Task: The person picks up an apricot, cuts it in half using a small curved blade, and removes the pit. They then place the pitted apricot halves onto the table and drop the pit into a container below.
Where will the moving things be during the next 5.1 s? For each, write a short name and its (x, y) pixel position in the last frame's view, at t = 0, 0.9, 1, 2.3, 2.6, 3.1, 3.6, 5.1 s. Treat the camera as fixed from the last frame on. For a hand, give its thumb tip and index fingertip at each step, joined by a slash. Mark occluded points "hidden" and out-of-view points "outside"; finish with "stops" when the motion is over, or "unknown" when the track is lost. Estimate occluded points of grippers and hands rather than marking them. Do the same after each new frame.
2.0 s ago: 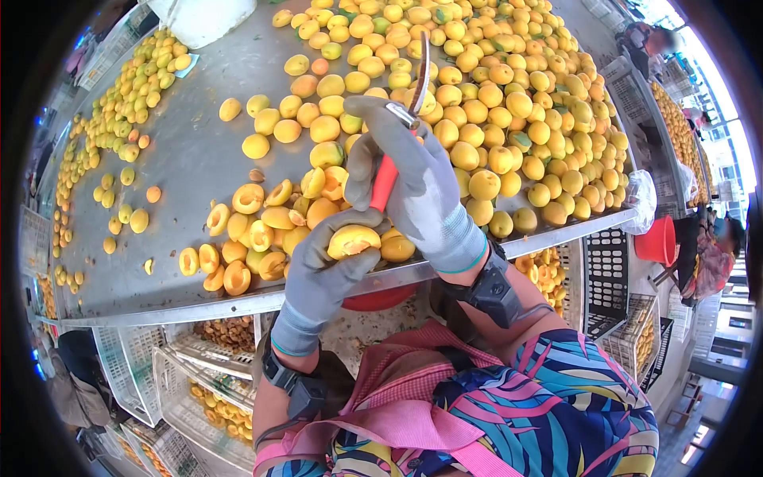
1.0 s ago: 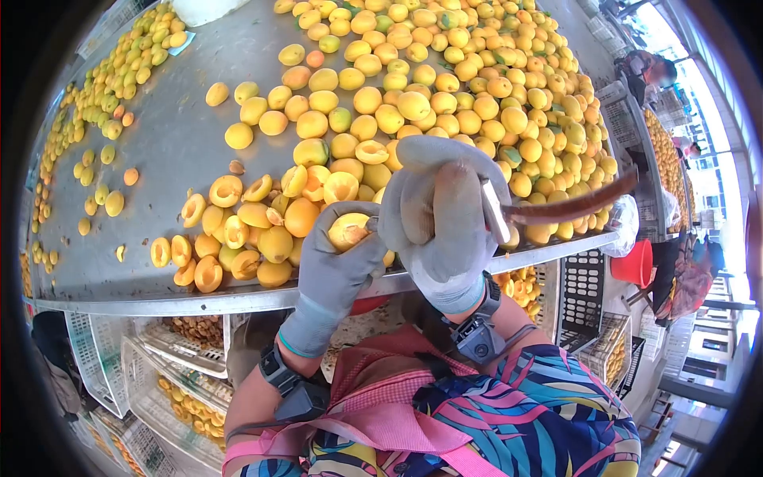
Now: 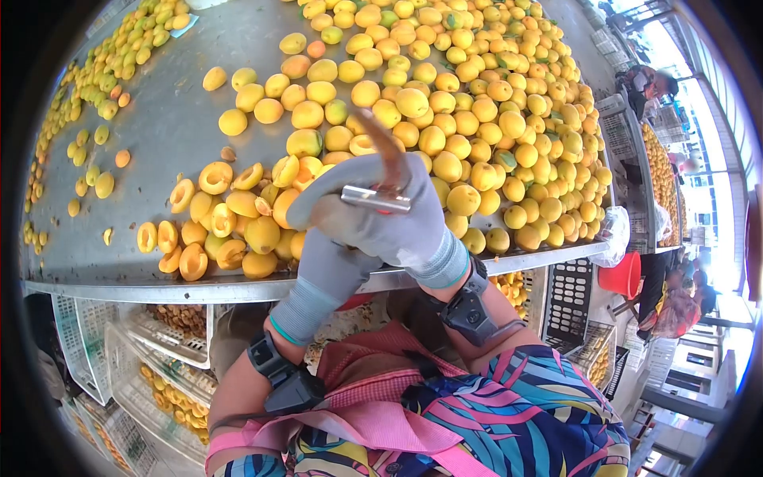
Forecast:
curved knife with red handle: (379, 197) (316, 237) (349, 205) (341, 168) (338, 166) (324, 173) (302, 186) (446, 164)
apricot half: hidden hidden hidden (306, 182) (308, 176) (305, 188) (268, 196) hidden
yellow apricot: hidden hidden hidden (419, 216) (419, 216) (419, 216) (419, 216) (401, 179)
left hand: (379, 263)/(374, 230) (377, 262)/(382, 240) (378, 270)/(386, 248) (329, 199)/(308, 144) (314, 186)/(305, 154) (308, 197)/(301, 171) (246, 191)/(254, 179) (278, 218)/(272, 180)
right hand: (318, 224)/(307, 203) (284, 276)/(279, 259) (301, 244)/(294, 229) (312, 177)/(312, 158) (321, 178)/(316, 158) (313, 194)/(300, 164) (293, 216)/(291, 174) (417, 178)/(410, 160)

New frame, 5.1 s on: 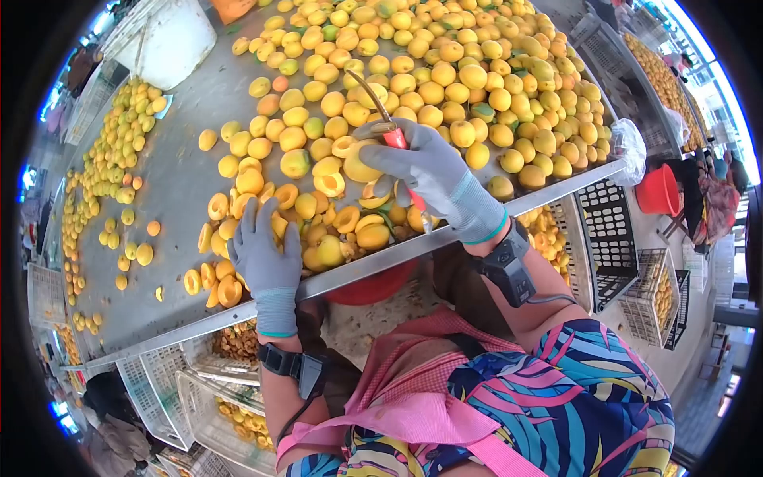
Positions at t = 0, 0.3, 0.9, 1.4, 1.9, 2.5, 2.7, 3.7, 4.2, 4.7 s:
curved knife with red handle: (392, 134) (345, 136) (341, 159) (332, 183) (321, 191) (322, 201) (321, 201) (318, 206) (321, 197) (326, 196)
yellow apricot: (364, 161) (318, 168) (310, 188) (290, 186) (283, 201) (301, 205) stops
left hand: (289, 229)/(273, 201) (264, 228)/(246, 198) (297, 193)/(309, 169) (260, 189)/(293, 159) (239, 201)/(286, 172) (254, 205)/(301, 180) (258, 201)/(298, 180) (289, 205)/(299, 189) (303, 210)/(300, 194) (291, 206)/(297, 186)
right hand: (366, 155)/(365, 143) (319, 154)/(318, 148) (323, 171)/(315, 160) (322, 199)/(316, 157) (320, 203)/(304, 159) (323, 215)/(311, 166) (322, 221)/(309, 161) (315, 228)/(304, 161) (316, 218)/(304, 153) (322, 213)/(307, 159)

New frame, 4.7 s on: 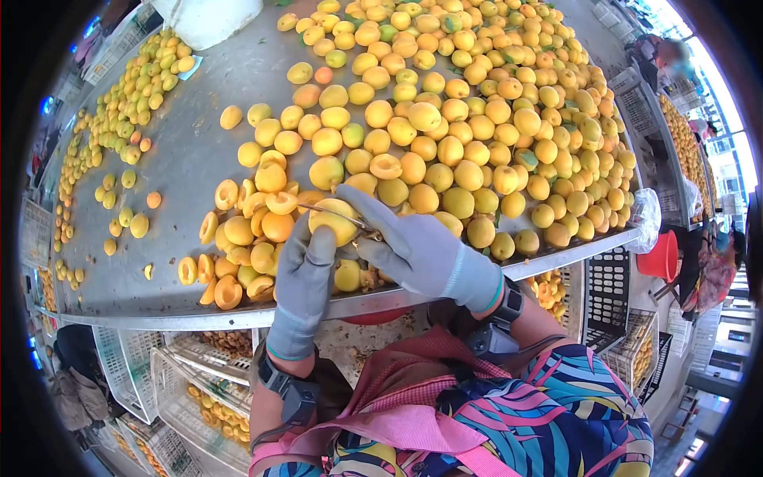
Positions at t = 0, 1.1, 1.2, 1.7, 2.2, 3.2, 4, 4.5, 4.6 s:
curved knife with red handle: (370, 230) (352, 233) (352, 235) (351, 248) (366, 269) (387, 291) (428, 200) (501, 182) (512, 194)
yellow apricot: (333, 222) (321, 220) (320, 219) (314, 227) (336, 251) (359, 241) (363, 282) (369, 253) (380, 253)
left hand: (328, 233)/(332, 204) (331, 229)/(312, 196) (326, 226)/(311, 200) (338, 232)/(318, 208) (362, 256)/(354, 231) (304, 261)/(297, 231) (379, 293)/(379, 255) (389, 258)/(386, 232) (400, 262)/(397, 235)
right hand: (362, 249)/(355, 181) (343, 254)/(342, 186) (344, 253)/(345, 185) (340, 268)/(337, 195) (347, 295)/(326, 221) (340, 275)/(332, 220) (424, 163)/(437, 115) (475, 153)/(455, 182) (479, 171)/(457, 183)

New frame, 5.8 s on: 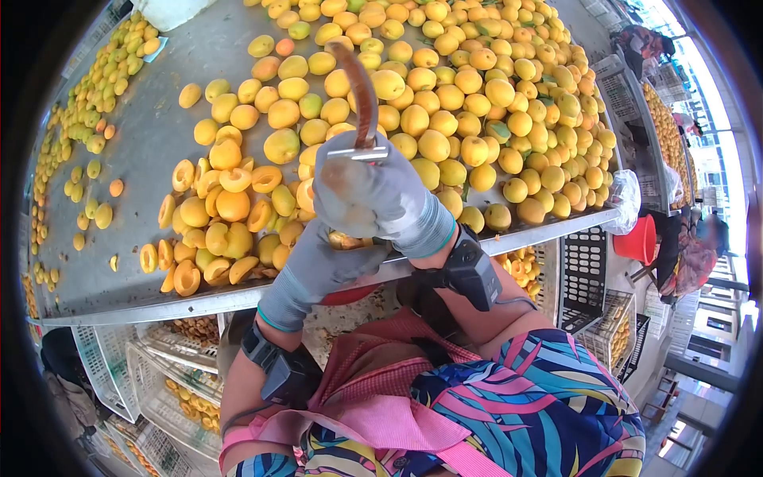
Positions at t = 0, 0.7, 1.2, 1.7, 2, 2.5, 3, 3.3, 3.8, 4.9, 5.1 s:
curved knife with red handle: (360, 151) (361, 149) (390, 129) (418, 125) (416, 123) (501, 111) (537, 123) (551, 132) (528, 132) (337, 181) (329, 184)
yellow apricot: (347, 240) (349, 252) (330, 231) (245, 223) hidden hidden hidden hidden hidden hidden hidden
orange-yellow apricot: (413, 232) (413, 232) (413, 232) (413, 232) (413, 232) (413, 232) (413, 232) (418, 229) (396, 209) (293, 194) (290, 198)
left hand: (383, 258)/(382, 228) (390, 275)/(390, 229) (367, 259)/(368, 244) (263, 217)/(262, 197) (303, 250)/(312, 223) (387, 241)/(388, 221) (412, 236)/(423, 210) (430, 245)/(418, 212) (415, 220)/(398, 188) (310, 211)/(290, 163) (311, 218)/(288, 168)
right hand: (326, 170)/(335, 197) (333, 162)/(354, 210) (385, 95)/(366, 156) (423, 91)/(401, 118) (411, 93)/(390, 118) (513, 78)/(494, 92) (557, 112)/(539, 113) (574, 113)/(557, 112) (563, 98)/(522, 99) (312, 190)/(325, 145) (302, 196)/(311, 145)

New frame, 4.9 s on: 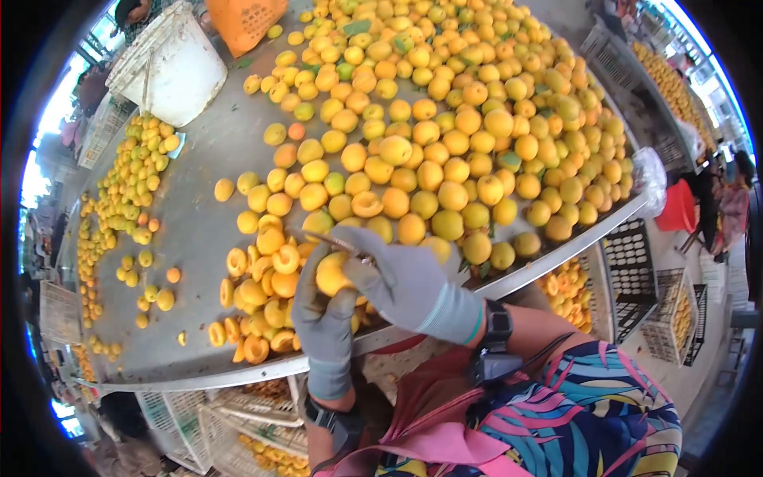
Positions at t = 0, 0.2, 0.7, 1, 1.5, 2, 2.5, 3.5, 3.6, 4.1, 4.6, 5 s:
curved knife with red handle: (367, 260) (361, 263) (369, 231) (372, 252) (373, 268) (363, 272) (359, 272) (358, 277) (352, 276) (348, 275) (353, 278) (351, 285)
orange-yellow apricot: (335, 274) (334, 278) (349, 257) (331, 262) (327, 261) (330, 264) (328, 265) (324, 273) (321, 269) (320, 267) (324, 269) (317, 277)
left hand: (351, 289)/(327, 249) (352, 295)/(326, 254) (355, 272)/(332, 236) (315, 283)/(326, 236) (309, 281)/(322, 230) (318, 283)/(332, 242) (334, 284)/(325, 245) (333, 281)/(314, 250) (322, 278)/(317, 250) (319, 275)/(313, 251) (326, 276)/(316, 254) (338, 281)/(314, 260)
right hand: (348, 273)/(351, 230) (342, 278)/(340, 232) (363, 240)/(358, 214) (369, 246)/(349, 240) (357, 284)/(354, 229) (353, 291)/(346, 226) (350, 294)/(339, 230) (351, 297)/(336, 237) (345, 295)/(331, 235) (343, 292)/(328, 238) (344, 296)/(331, 240) (351, 301)/(325, 245)

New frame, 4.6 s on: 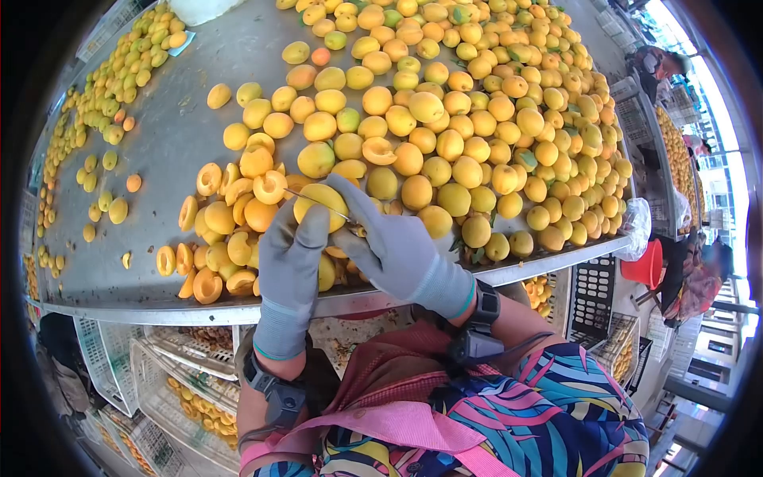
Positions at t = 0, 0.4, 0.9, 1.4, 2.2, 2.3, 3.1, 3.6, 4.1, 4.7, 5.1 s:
curved knife with red handle: (355, 225) (351, 233) (365, 247) (358, 242) (364, 247) (365, 247) (469, 164) (506, 209) (459, 187) (450, 162) (461, 164)
orange-yellow apricot: (320, 207) (311, 214) (323, 231) (320, 228) (328, 231) (329, 234) (351, 244) (378, 244) (375, 247) (384, 252) (382, 256)
left hand: (326, 215)/(315, 188) (344, 224)/(315, 193) (352, 236)/(334, 216) (344, 234)/(330, 216) (340, 240)/(333, 219) (344, 245)/(336, 223) (378, 253)/(371, 222) (411, 254)/(398, 233) (411, 259)/(400, 231) (418, 269)/(413, 239) (411, 275)/(403, 242)
right hand: (338, 245)/(343, 175) (344, 252)/(335, 179) (352, 266)/(334, 196) (350, 265)/(333, 196) (350, 263)/(332, 197) (353, 264)/(333, 201) (427, 158)/(420, 130) (453, 190)/(444, 176) (405, 190)/(397, 185) (407, 182)/(381, 174) (454, 143)/(440, 201)

